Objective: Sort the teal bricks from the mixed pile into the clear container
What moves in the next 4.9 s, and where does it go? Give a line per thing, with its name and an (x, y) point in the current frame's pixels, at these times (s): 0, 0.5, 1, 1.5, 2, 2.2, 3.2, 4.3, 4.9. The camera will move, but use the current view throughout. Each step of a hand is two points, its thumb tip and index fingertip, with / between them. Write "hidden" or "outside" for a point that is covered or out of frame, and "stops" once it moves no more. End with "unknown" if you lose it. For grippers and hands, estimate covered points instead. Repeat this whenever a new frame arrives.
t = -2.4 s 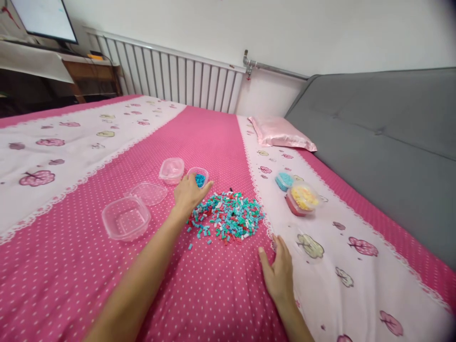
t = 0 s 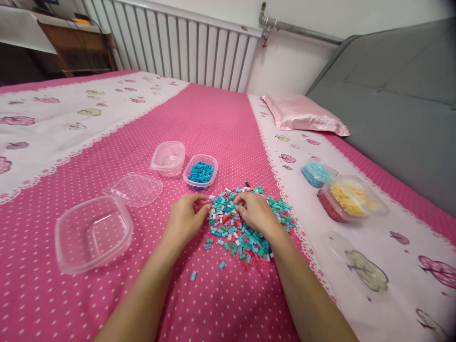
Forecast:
handful of teal bricks: hidden hidden hidden (192, 205) (189, 204) (189, 204) (191, 205) (202, 211) (198, 211)
left hand: (210, 204)/(208, 201) (207, 195)/(211, 197) (205, 197)/(215, 199) (196, 196)/(198, 199) (193, 197)/(195, 196) (193, 198)/(195, 197) (193, 196)/(195, 196) (198, 195)/(211, 194) (194, 195)/(205, 193)
right hand: (239, 207)/(233, 205) (245, 201)/(239, 200) (234, 196)/(230, 193) (225, 203)/(217, 193) (235, 206)/(225, 202) (244, 206)/(233, 197) (258, 208)/(250, 207) (250, 213)/(247, 209) (246, 203)/(241, 202)

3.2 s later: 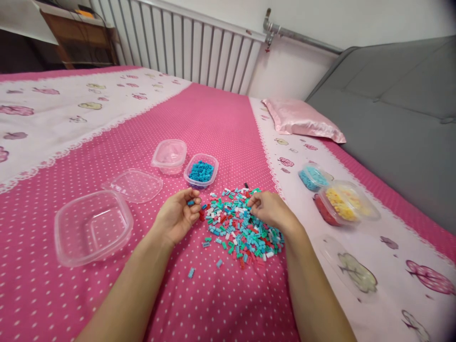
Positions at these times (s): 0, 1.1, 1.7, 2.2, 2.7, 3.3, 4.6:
handful of teal bricks: (191, 202) (202, 209) (198, 209) (188, 203) (186, 203) (207, 211) (186, 206)
left hand: (194, 194)/(196, 194) (198, 193)/(211, 192) (194, 193)/(205, 191) (187, 191)/(198, 188) (184, 191)/(189, 190) (202, 193)/(216, 195) (185, 194)/(189, 194)
right hand: (257, 208)/(248, 208) (249, 213)/(246, 210) (245, 203)/(240, 202) (234, 206)/(225, 200) (227, 212)/(229, 211) (230, 200)/(227, 192) (229, 196)/(228, 195)

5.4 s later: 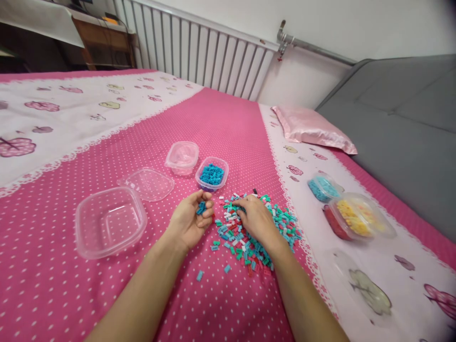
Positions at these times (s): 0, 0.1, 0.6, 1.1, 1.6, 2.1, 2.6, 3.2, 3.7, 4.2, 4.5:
handful of teal bricks: (201, 207) (201, 208) (202, 208) (210, 210) (198, 206) (201, 209) (212, 212) (198, 206) (198, 203) (163, 259) (140, 294)
left hand: (205, 195)/(208, 197) (205, 196)/(209, 197) (205, 198)/(208, 197) (209, 197)/(218, 196) (204, 196)/(205, 197) (204, 195)/(212, 194) (210, 198)/(224, 196) (200, 192)/(204, 195) (198, 184)/(201, 198) (164, 229)/(165, 254) (145, 255)/(141, 291)
right hand: (239, 210)/(232, 204) (238, 211)/(232, 206) (232, 213)/(229, 209) (245, 197)/(243, 195) (259, 201)/(251, 197) (253, 207)/(250, 206) (245, 197)/(238, 188) (235, 226)/(232, 223) (272, 223)/(266, 216) (250, 221)/(246, 215) (250, 222)/(247, 216)

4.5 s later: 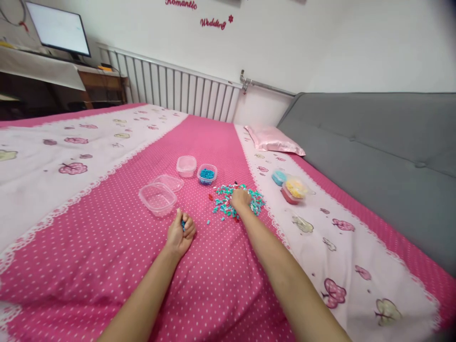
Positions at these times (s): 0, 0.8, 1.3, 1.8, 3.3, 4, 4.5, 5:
handful of teal bricks: (183, 224) (187, 218) (188, 218) (188, 222) (193, 236) (193, 235) (193, 236) (200, 236)
left hand: (182, 210)/(185, 220) (184, 205)/(188, 214) (186, 205)/(190, 213) (184, 216)/(188, 212) (179, 230)/(193, 220) (179, 229)/(192, 219) (181, 229)/(194, 219) (187, 228)/(201, 219)
right hand: (235, 198)/(233, 196) (244, 211)/(241, 207) (244, 210)/(242, 207) (246, 211)/(243, 206) (219, 217)/(223, 206) (235, 216)/(235, 217) (223, 216)/(222, 214) (207, 218)/(205, 212)

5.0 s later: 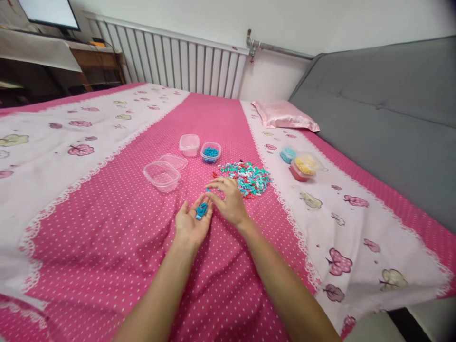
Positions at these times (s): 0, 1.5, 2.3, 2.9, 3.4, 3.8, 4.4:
right hand: (206, 192)/(205, 187) (231, 206)/(234, 192) (222, 186)/(224, 179) (224, 206)/(222, 192) (250, 182)/(261, 174) (240, 173)/(243, 168) (213, 198)/(214, 185)

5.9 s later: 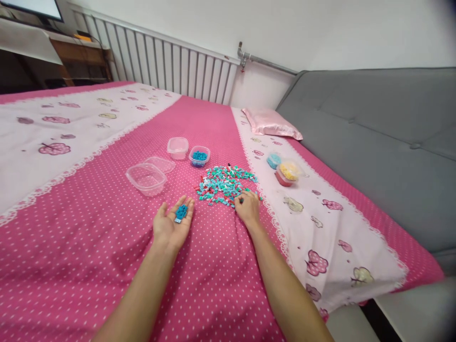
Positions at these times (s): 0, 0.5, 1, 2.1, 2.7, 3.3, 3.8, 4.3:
handful of teal bricks: (181, 213) (181, 213) (182, 213) (193, 219) stops
left hand: (167, 205)/(183, 197) (167, 205)/(182, 197) (167, 206)/(183, 198) (182, 208)/(198, 202) (178, 208)/(195, 203) (178, 208)/(195, 202) (180, 210)/(186, 208) (184, 210)/(192, 203)
right hand: (237, 198)/(235, 200) (234, 201)/(230, 198) (235, 204)/(232, 201) (215, 196)/(211, 189) (230, 198)/(231, 198) (233, 198)/(231, 197) (185, 220)/(180, 218) (201, 207)/(200, 196)

